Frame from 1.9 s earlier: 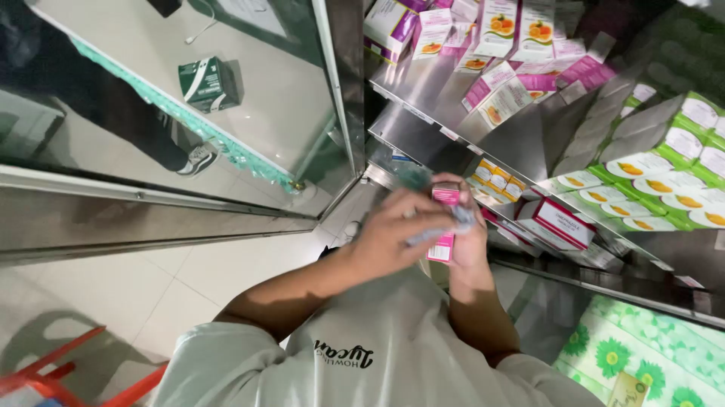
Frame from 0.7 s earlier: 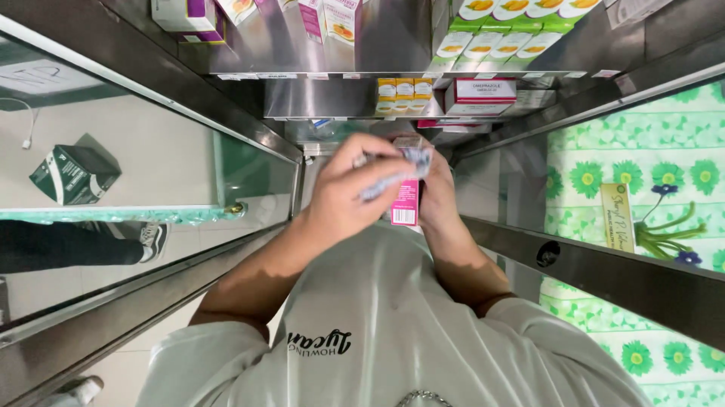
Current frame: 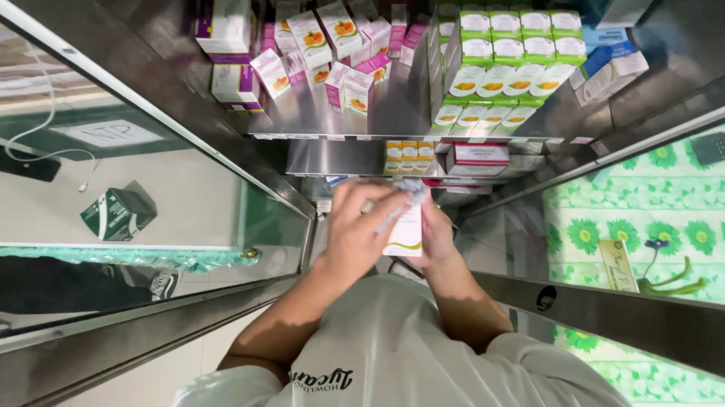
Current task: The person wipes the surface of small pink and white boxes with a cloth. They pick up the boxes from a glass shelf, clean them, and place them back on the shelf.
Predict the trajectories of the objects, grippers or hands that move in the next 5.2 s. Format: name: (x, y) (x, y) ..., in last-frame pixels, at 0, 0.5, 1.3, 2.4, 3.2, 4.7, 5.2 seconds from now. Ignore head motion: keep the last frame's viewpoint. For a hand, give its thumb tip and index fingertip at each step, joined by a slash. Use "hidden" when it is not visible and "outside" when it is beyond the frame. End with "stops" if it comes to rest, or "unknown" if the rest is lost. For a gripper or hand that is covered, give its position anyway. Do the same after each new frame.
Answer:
blue-grey cloth: (408, 194) (414, 211) (393, 204) outside outside (326, 87) (328, 87)
pink and white paracetamol box: (404, 224) (399, 209) (406, 195) outside outside hidden hidden
left hand: (402, 205)/(408, 198) (403, 221)/(416, 221) (394, 209)/(400, 201) outside outside (310, 57)/(307, 47) (328, 47)/(321, 50)
right hand: (426, 186)/(387, 200) (420, 183)/(380, 179) (438, 172)/(391, 166) outside outside (365, 64)/(388, 37) (364, 57)/(382, 42)

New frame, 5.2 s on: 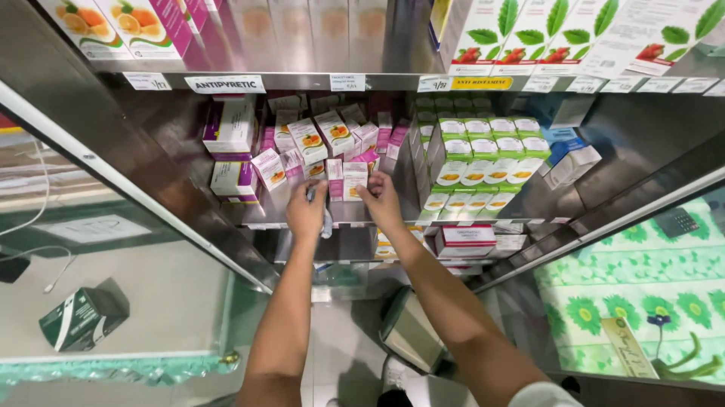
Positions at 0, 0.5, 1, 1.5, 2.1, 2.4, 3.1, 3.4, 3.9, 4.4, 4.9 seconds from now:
blue-grey cloth: (324, 215) (317, 205) (307, 226) (286, 324) outside (269, 402) outside outside outside outside (358, 382)
pink and white paracetamol box: (355, 181) (353, 176) (377, 183) (372, 228) (290, 366) (301, 370) outside outside outside outside (326, 354)
left hand: (325, 182)/(317, 183) (335, 191)/(316, 177) (307, 207)/(301, 199) (282, 309)/(278, 300) outside/(239, 392) outside/(275, 395) outside outside outside outside outside/(369, 388)
right hand: (357, 187)/(373, 173) (350, 188)/(362, 176) (376, 183)/(381, 171) (376, 224)/(352, 219) (286, 358)/(259, 327) (298, 363)/(272, 332) (343, 364)/(300, 403) (344, 371)/(305, 406) (347, 361)/(301, 393) (339, 361)/(293, 392) (367, 315)/(307, 317)

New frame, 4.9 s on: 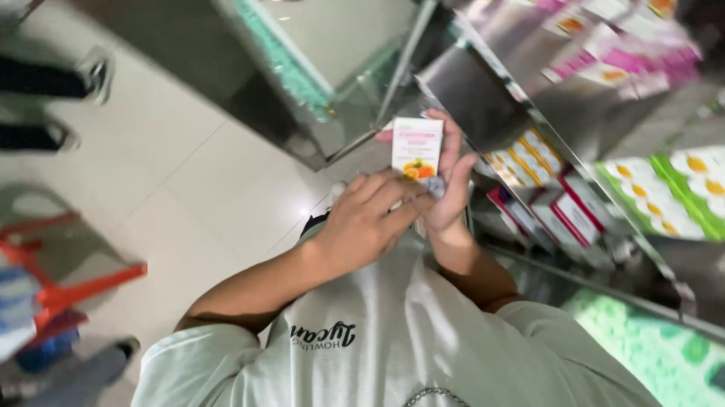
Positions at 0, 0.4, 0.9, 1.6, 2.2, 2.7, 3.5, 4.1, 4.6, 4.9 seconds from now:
blue-grey cloth: (431, 187) (470, 218) (465, 237) (489, 187) (453, 214) (477, 196) (466, 201) (488, 213) (492, 198) (487, 243)
pink and white paracetamol box: (416, 151) (447, 195) (469, 215) (451, 205) (454, 193) (459, 205) (453, 215) (471, 226) (467, 224) (465, 215)
left hand: (418, 211)/(430, 200) (445, 222)/(466, 226) (445, 232)/(455, 240) (461, 189)/(475, 195) (430, 211)/(450, 221) (455, 203)/(474, 204) (457, 207)/(472, 206) (473, 221)/(489, 221) (479, 202)/(499, 206) (463, 241)/(480, 251)
right hand: (478, 159)/(431, 113) (494, 216)/(467, 170) (506, 248)/(490, 192) (495, 217)/(459, 180) (487, 206)/(470, 170) (438, 179)/(465, 174) (439, 191)/(461, 187) (449, 200)/(476, 196) (445, 201)/(473, 200) (441, 206)/(471, 200)

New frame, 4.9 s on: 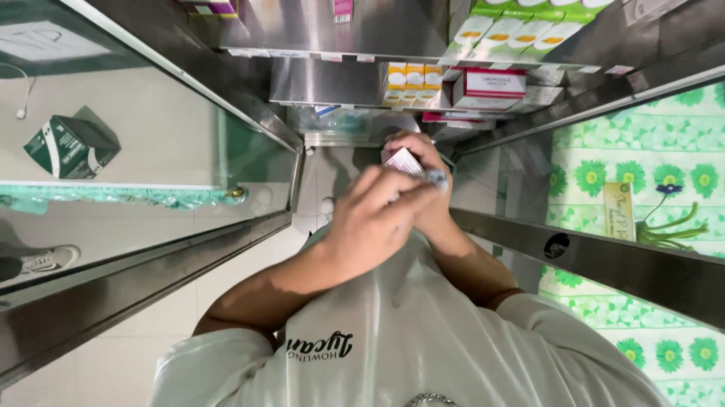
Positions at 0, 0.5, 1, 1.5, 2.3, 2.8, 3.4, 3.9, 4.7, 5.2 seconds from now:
blue-grey cloth: (433, 179) (359, 189) (396, 133) (399, 150) (376, 165) (392, 151) (399, 155) (364, 151) (389, 132) (391, 131)
pink and white paracetamol box: (403, 164) (404, 172) (395, 180) (401, 184) (386, 177) (392, 164) (409, 155) (402, 162) (397, 159) (390, 167)
left hand: (415, 195)/(433, 192) (364, 173)/(371, 160) (387, 146)/(399, 140) (396, 161)/(405, 142) (371, 176)/(380, 166) (384, 164)/(394, 154) (401, 178)/(410, 162) (362, 163)/(381, 150) (396, 155)/(404, 135) (381, 152)/(393, 137)
right hand: (379, 178)/(397, 146) (390, 195)/(403, 143) (409, 132)/(381, 163) (420, 139)/(383, 156) (400, 141)/(368, 169) (414, 125)/(377, 142) (428, 119)/(378, 115) (425, 119)/(381, 120) (418, 123)/(393, 134) (411, 132)/(384, 146)

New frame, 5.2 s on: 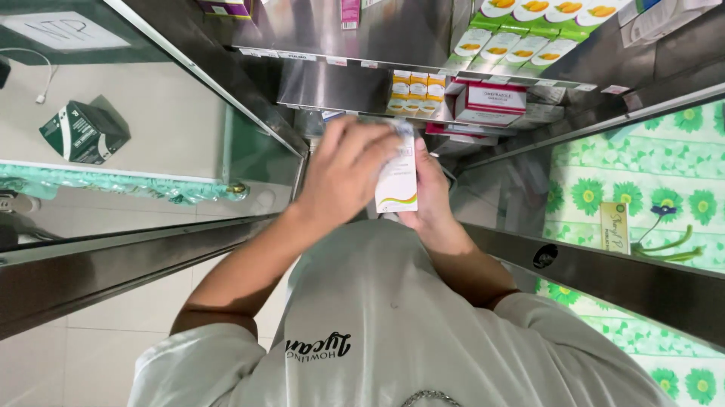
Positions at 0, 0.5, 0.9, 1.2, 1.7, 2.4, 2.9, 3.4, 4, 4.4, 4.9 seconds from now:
blue-grey cloth: (400, 136) (415, 173) (363, 153) outside outside outside outside outside outside outside outside
pink and white paracetamol box: (397, 172) (399, 172) (386, 174) outside outside outside outside hidden hidden hidden hidden
left hand: (389, 155)/(401, 141) (400, 189)/(414, 180) (367, 154)/(375, 146) outside outside outside outside outside outside outside outside
right hand: (418, 141)/(391, 152) (419, 142)/(379, 130) (420, 143)/(364, 145) outside outside outside outside outside (356, 9)/outside outside outside

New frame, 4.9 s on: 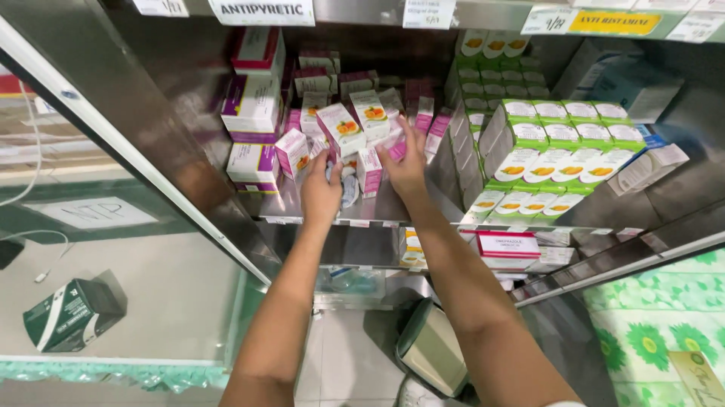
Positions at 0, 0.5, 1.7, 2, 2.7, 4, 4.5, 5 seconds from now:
blue-grey cloth: (346, 187) (349, 190) (425, 366) (439, 384) outside (508, 404) (513, 389) outside
pink and white paracetamol box: (369, 172) (369, 172) (457, 366) (479, 389) (487, 400) outside outside outside
left hand: (339, 164)/(328, 150) (345, 169)/(335, 157) (421, 331)/(423, 312) (467, 403)/(422, 346) outside outside outside/(528, 405) outside
right hand: (376, 148)/(398, 119) (403, 157)/(408, 140) (447, 344)/(449, 337) (457, 373)/(462, 354) (514, 371)/(480, 340) (550, 380)/(485, 348) (539, 372)/(477, 343) (534, 366)/(476, 339)

